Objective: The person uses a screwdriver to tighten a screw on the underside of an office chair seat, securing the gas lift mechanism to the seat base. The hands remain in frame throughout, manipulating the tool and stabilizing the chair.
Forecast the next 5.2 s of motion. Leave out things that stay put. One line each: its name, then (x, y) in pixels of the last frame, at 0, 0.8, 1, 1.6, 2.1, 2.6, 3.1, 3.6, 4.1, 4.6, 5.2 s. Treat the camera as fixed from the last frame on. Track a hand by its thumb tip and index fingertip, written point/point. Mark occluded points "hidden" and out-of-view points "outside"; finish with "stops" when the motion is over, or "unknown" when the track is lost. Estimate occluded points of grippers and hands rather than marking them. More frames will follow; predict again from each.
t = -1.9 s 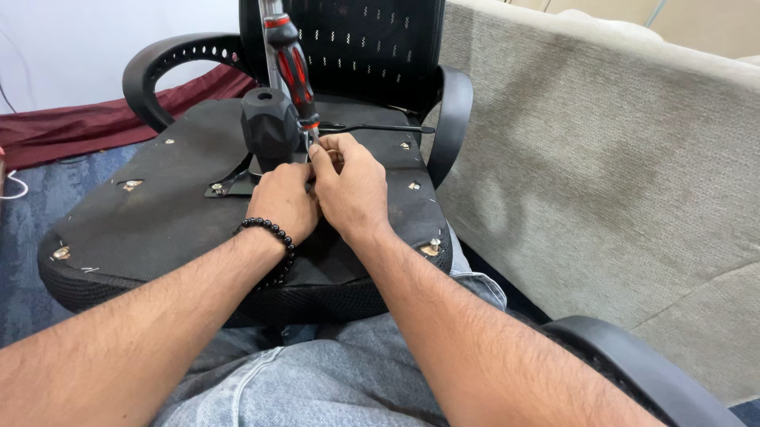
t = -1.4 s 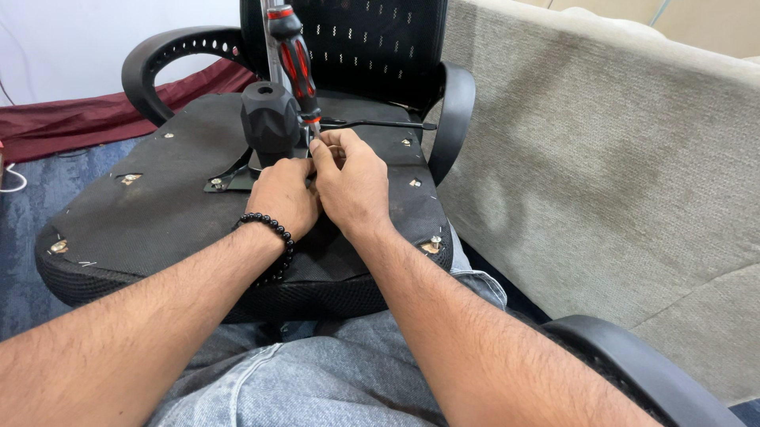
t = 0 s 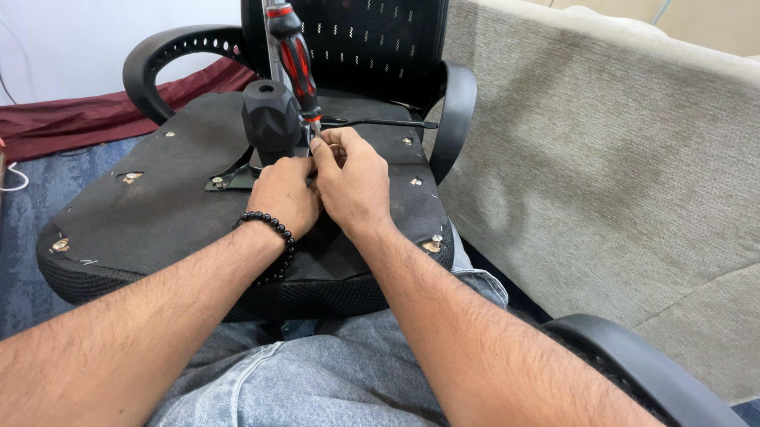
red and black screwdriver: (302, 85) (314, 88) (321, 86) (324, 82) (311, 87) (326, 88) (319, 84) (313, 83) (313, 84) (319, 88) (328, 87)

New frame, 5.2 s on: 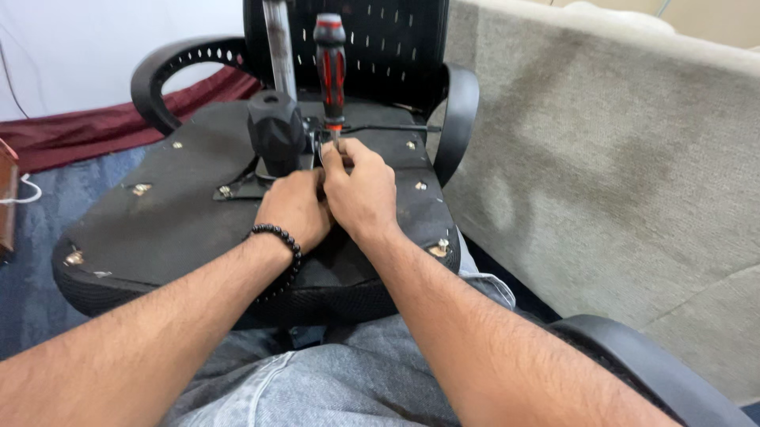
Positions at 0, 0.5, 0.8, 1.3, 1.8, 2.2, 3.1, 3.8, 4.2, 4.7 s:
red and black screwdriver: (332, 94) (319, 94) (338, 94) (340, 92) (313, 93) (335, 101) (301, 120) (325, 109) (364, 108) (340, 100)
right hand: (326, 147)/(328, 149) (330, 154)/(330, 151) (332, 151)/(339, 154) (333, 149)/(328, 141) (323, 147)/(323, 145) (323, 151)/(325, 151) (314, 160)/(314, 159) (327, 159)/(333, 158) (339, 152)/(343, 151) (334, 154)/(335, 153)

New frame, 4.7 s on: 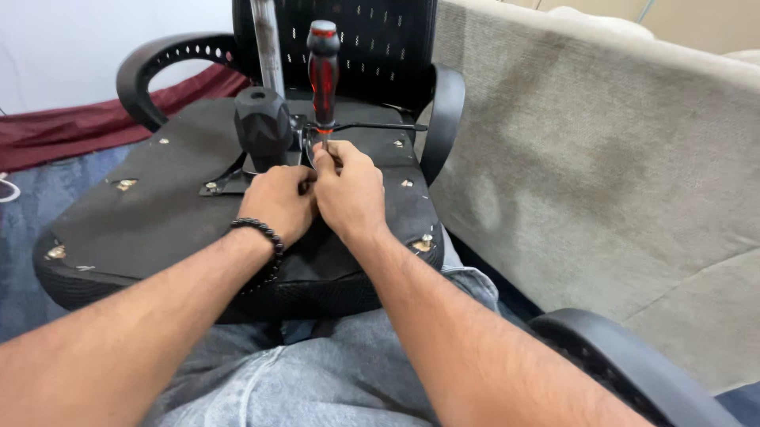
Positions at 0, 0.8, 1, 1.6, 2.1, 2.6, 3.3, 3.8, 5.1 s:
red and black screwdriver: (324, 98) (311, 92) (297, 91) (299, 85) (288, 101) (312, 123) (311, 117) (317, 101) (334, 96)
left hand: (318, 189)/(314, 181) (317, 190)/(309, 187) (317, 190)/(312, 185) (309, 160)/(305, 158) (311, 152)/(303, 151) (313, 158)/(305, 156) (316, 183)/(308, 178) (315, 189)/(308, 182) (318, 188)/(313, 184)
right hand: (319, 151)/(321, 151) (322, 152)/(320, 147) (318, 149)/(322, 146) (308, 138)/(320, 143) (305, 131)/(315, 136) (312, 137)/(304, 128) (306, 148)/(317, 156) (313, 150)/(324, 156) (323, 150)/(327, 141)

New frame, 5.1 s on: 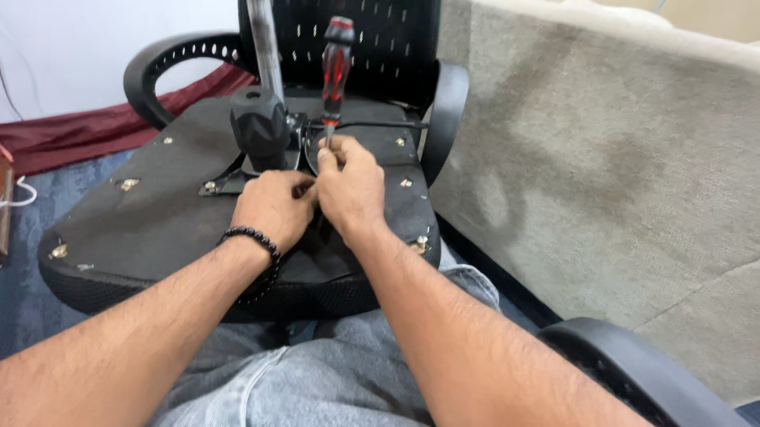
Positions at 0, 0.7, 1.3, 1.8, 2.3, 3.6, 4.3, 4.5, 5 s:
red and black screwdriver: (334, 93) (332, 95) (270, 110) (321, 99) (338, 109) (339, 116) (303, 124) (295, 117) (294, 127)
left hand: (318, 188)/(314, 184) (316, 190)/(312, 181) (306, 195)/(303, 194) (316, 196)/(312, 191) (320, 202)/(315, 184) (327, 177)/(320, 174) (324, 179)/(321, 178) (323, 173)/(326, 165) (324, 178)/(319, 178)
right hand: (322, 149)/(327, 140) (323, 156)/(324, 149) (304, 164)/(311, 162) (318, 158)/(324, 158) (317, 156)/(330, 163) (318, 144)/(330, 155) (309, 160)/(321, 159) (307, 158)/(315, 155) (311, 162)/(312, 155)

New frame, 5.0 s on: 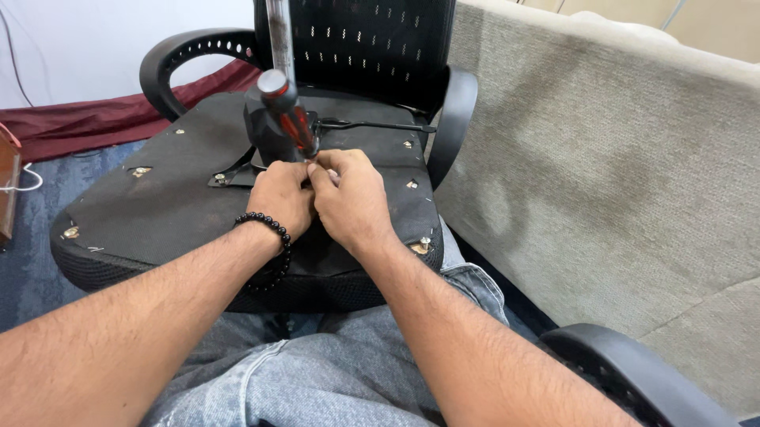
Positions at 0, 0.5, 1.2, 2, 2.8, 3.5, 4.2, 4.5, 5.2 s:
red and black screwdriver: (297, 129) (318, 113) (301, 113) (337, 109) (319, 107) (328, 110) (290, 127) (301, 129) (330, 115)
left hand: (324, 181)/(320, 180) (321, 175)/(317, 187) (318, 187)/(316, 183) (324, 185)/(323, 178) (316, 181)/(323, 173) (317, 187)/(315, 185) (317, 185)/(313, 181) (321, 177)/(312, 195) (327, 180)/(328, 183)
right hand: (312, 164)/(313, 157) (315, 156)/(323, 158) (315, 157)/(319, 152) (326, 152)/(327, 142) (320, 159)/(322, 144) (318, 152)/(323, 146) (308, 160)/(312, 150) (318, 158)/(332, 159) (322, 154)/(328, 152)

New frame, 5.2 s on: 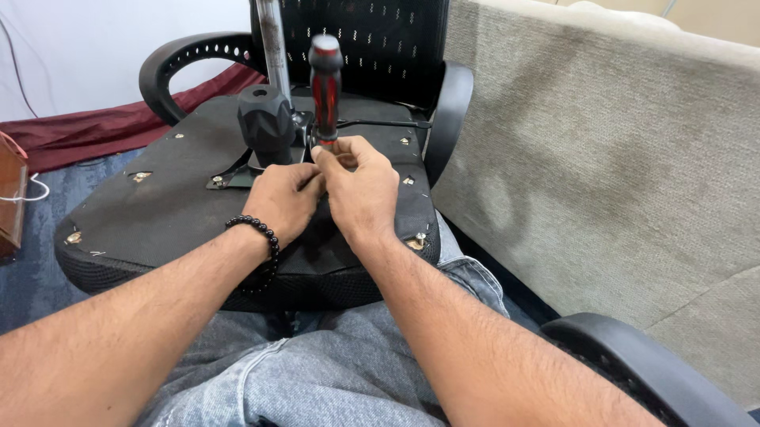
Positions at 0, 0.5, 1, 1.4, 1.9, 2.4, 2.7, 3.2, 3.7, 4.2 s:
red and black screwdriver: (325, 109) (340, 112) (344, 108) (351, 108) (325, 99) (320, 99) (313, 100) (317, 99) (322, 92) (321, 92)
left hand: (325, 176)/(326, 179) (322, 173)/(324, 175) (325, 174)/(327, 172) (328, 177)/(326, 170) (320, 177)/(315, 180) (321, 176)/(315, 184) (319, 177)/(319, 177) (314, 181)/(316, 173) (317, 177)/(316, 171) (317, 176)/(318, 165)

